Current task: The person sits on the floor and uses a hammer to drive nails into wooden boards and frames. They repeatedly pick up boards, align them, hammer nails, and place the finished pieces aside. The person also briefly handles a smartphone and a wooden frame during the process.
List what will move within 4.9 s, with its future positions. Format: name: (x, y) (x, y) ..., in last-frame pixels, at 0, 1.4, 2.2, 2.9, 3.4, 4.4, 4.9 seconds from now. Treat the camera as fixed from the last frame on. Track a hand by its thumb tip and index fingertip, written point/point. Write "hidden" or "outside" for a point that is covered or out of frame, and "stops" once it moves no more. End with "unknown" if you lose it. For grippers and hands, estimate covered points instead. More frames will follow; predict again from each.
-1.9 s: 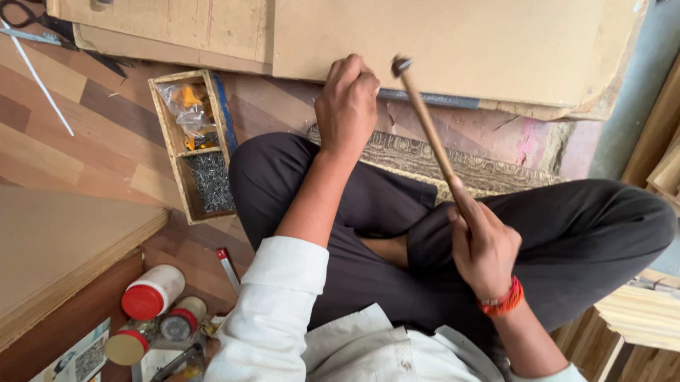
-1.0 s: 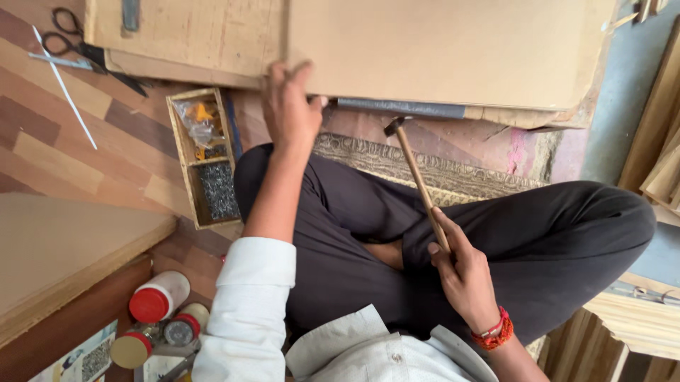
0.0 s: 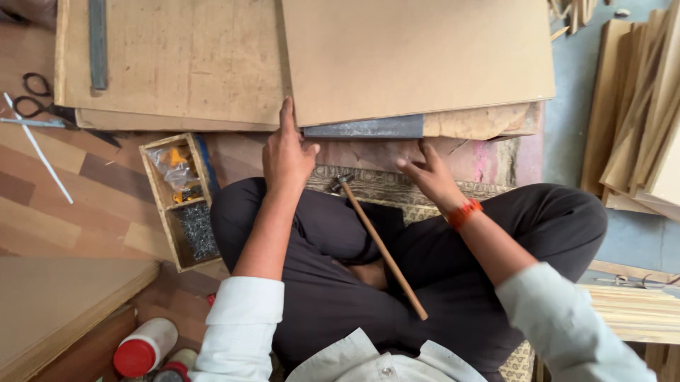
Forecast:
large tan MDF board: (416, 51) (401, 10) (385, 15) (391, 2) (292, 22) outside (393, 8)
dark grey metal block: (363, 128) (376, 110) stops
stack of small MDF panels: (667, 159) (667, 159) outside outside outside (411, 57) outside
left hand: (316, 147)/(287, 103) (268, 73)/(265, 59) (280, 84)/(259, 67) (276, 76)/(258, 58) (133, 142)/(137, 114) (166, 93)/(165, 81) (244, 54)/(221, 34)
right hand: (401, 161)/(421, 140) (427, 109)/(440, 96) (673, 186)/(659, 196) outside outside outside/(522, 12) (497, 49)/(505, 27)

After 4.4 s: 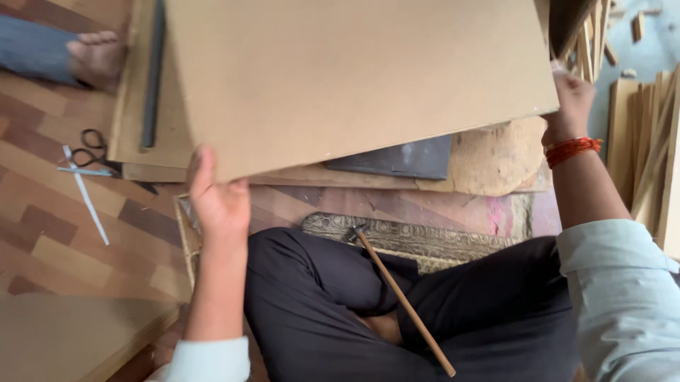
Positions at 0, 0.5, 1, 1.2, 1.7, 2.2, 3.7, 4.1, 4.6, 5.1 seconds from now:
wooden-handled hammer: (403, 298) (403, 298) (403, 298) (403, 298) (403, 298) (403, 298) (403, 298) (412, 295) (422, 210) (421, 186)
large tan MDF board: (361, 58) (409, 79) (393, 87) (392, 86) (376, 80) (388, 89) (417, 97) (417, 97) (417, 97) (447, 100)
stack of small MDF panels: (451, 169) (253, 125) stops
left hand: (204, 154)/(203, 144) (273, 116)/(254, 99) (266, 80)/(256, 73) (255, 81)/(248, 79) (252, 86)/(246, 84) (267, 96)/(253, 91) (227, 281)/(223, 273) (225, 279)/(221, 280) (277, 150)/(273, 143) (341, 145)/(336, 142)
right hand: (545, 68)/(531, 78) (508, 110)/(516, 90) (504, 83)/(512, 53) (494, 80)/(510, 40) (476, 97)/(509, 51) (484, 110)/(515, 75) (447, 236)/(430, 210) (411, 309)/(397, 263) (430, 266)/(436, 230) (434, 243)/(441, 209)

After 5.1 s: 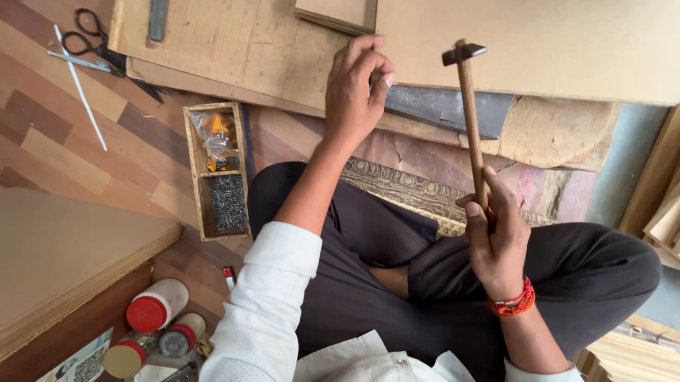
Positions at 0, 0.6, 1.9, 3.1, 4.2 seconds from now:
wooden-handled hammer: (474, 138) (440, 140) (443, 142) (637, 65) (480, 212)
large tan MDF board: (531, 37) (523, 46) (533, 38) (452, 20) (452, 40)
left hand: (387, 75)/(383, 70) (391, 83)/(386, 76) (375, 75)/(371, 53) (215, 163)/(207, 163) (386, 108)/(389, 100)
right hand: (472, 203)/(489, 167) (456, 197)/(458, 166) (456, 199)/(459, 168) (581, 108)/(602, 100) (468, 259)/(490, 223)

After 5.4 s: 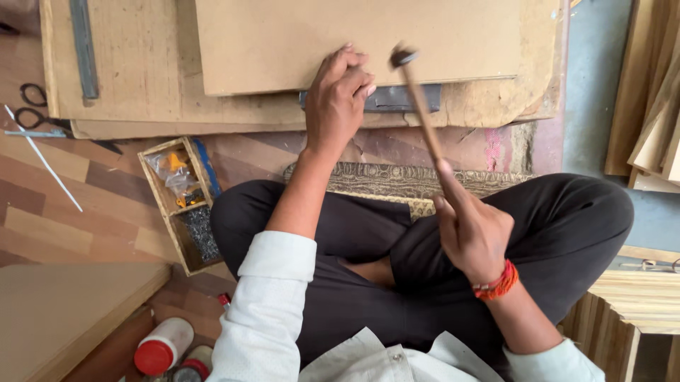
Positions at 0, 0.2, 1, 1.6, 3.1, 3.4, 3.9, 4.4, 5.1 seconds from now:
wooden-handled hammer: (431, 140) (428, 143) (509, 105) (444, 119) (448, 138) (446, 129) (404, 245) (392, 259) (392, 259)
large tan MDF board: (359, 32) (358, 31) (264, 37) (264, 37) (276, 35) (273, 34) (272, 18) (303, 28) outside
left hand: (367, 86)/(365, 84) (367, 81)/(365, 82) (216, 234)/(213, 228) (270, 127)/(266, 115) (348, 67)/(353, 61) (349, 68)/(354, 61) (303, 63)/(258, 62) (255, 97)/(232, 77) (205, 177)/(199, 172)
right hand: (440, 198)/(447, 169) (439, 196)/(446, 161) (493, 158)/(512, 115) (447, 177)/(461, 136) (439, 179)/(443, 147) (441, 177)/(445, 149) (411, 264)/(402, 238) (442, 160)/(427, 145) (400, 69)/(397, 86)

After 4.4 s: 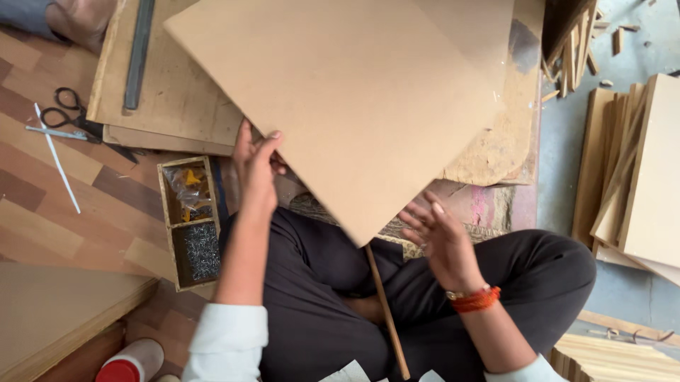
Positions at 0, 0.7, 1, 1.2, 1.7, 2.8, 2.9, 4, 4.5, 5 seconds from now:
wooden-handled hammer: (384, 297) (384, 297) (384, 297) (382, 295) (404, 187) (392, 176) (382, 180) (439, 209) (467, 180) (523, 180)
large tan MDF board: (335, 85) (424, 72) (414, 83) (414, 83) (414, 83) (415, 92) (415, 91) (397, 93) stops
left hand: (280, 133)/(260, 113) (216, 196)/(210, 191) (214, 255)/(212, 247) (213, 252)/(210, 249) (271, 166)/(273, 155) (324, 126)/(330, 115) (320, 127)/(327, 114) (225, 171)/(215, 160) (214, 254)/(212, 246) (201, 252)/(195, 252)
right hand: (435, 208)/(422, 195) (406, 129)/(401, 142) (398, 189)/(397, 195) (378, 286)/(377, 249) (414, 250)/(424, 217) (411, 234)/(410, 206) (410, 233)/(407, 206) (438, 267)/(449, 232) (459, 246)/(477, 214) (514, 236)/(534, 207)

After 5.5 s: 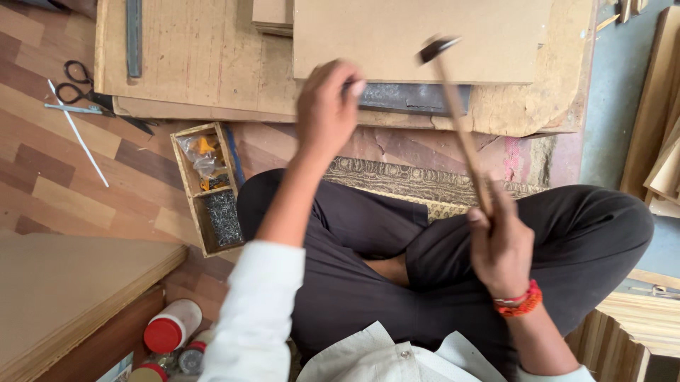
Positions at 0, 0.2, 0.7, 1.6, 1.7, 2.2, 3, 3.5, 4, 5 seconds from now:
wooden-handled hammer: (463, 133) (443, 136) (470, 129) (540, 120) (583, 129) (560, 129) (452, 151) (447, 148) (459, 141) (470, 118)
large tan MDF board: (416, 32) (414, 32) (415, 37) (408, 30) (408, 30) (408, 30) (369, 26) (369, 13) (366, 25) (331, 18)
left hand: (357, 83)/(356, 78) (383, 77)/(379, 74) (376, 84)/(375, 67) (300, 116)/(291, 112) (240, 152)/(231, 154) (232, 218)/(233, 213) (384, 81)/(380, 77) (396, 83)/(391, 78) (383, 83)/(382, 81) (235, 226)/(232, 216)
right hand: (477, 208)/(496, 173) (464, 208)/(472, 178) (465, 207)/(476, 179) (536, 197)/(547, 164) (563, 190)/(581, 158) (554, 191)/(571, 160) (465, 212)/(474, 178) (466, 212)/(474, 182) (472, 212)/(478, 185) (481, 182)/(487, 145)

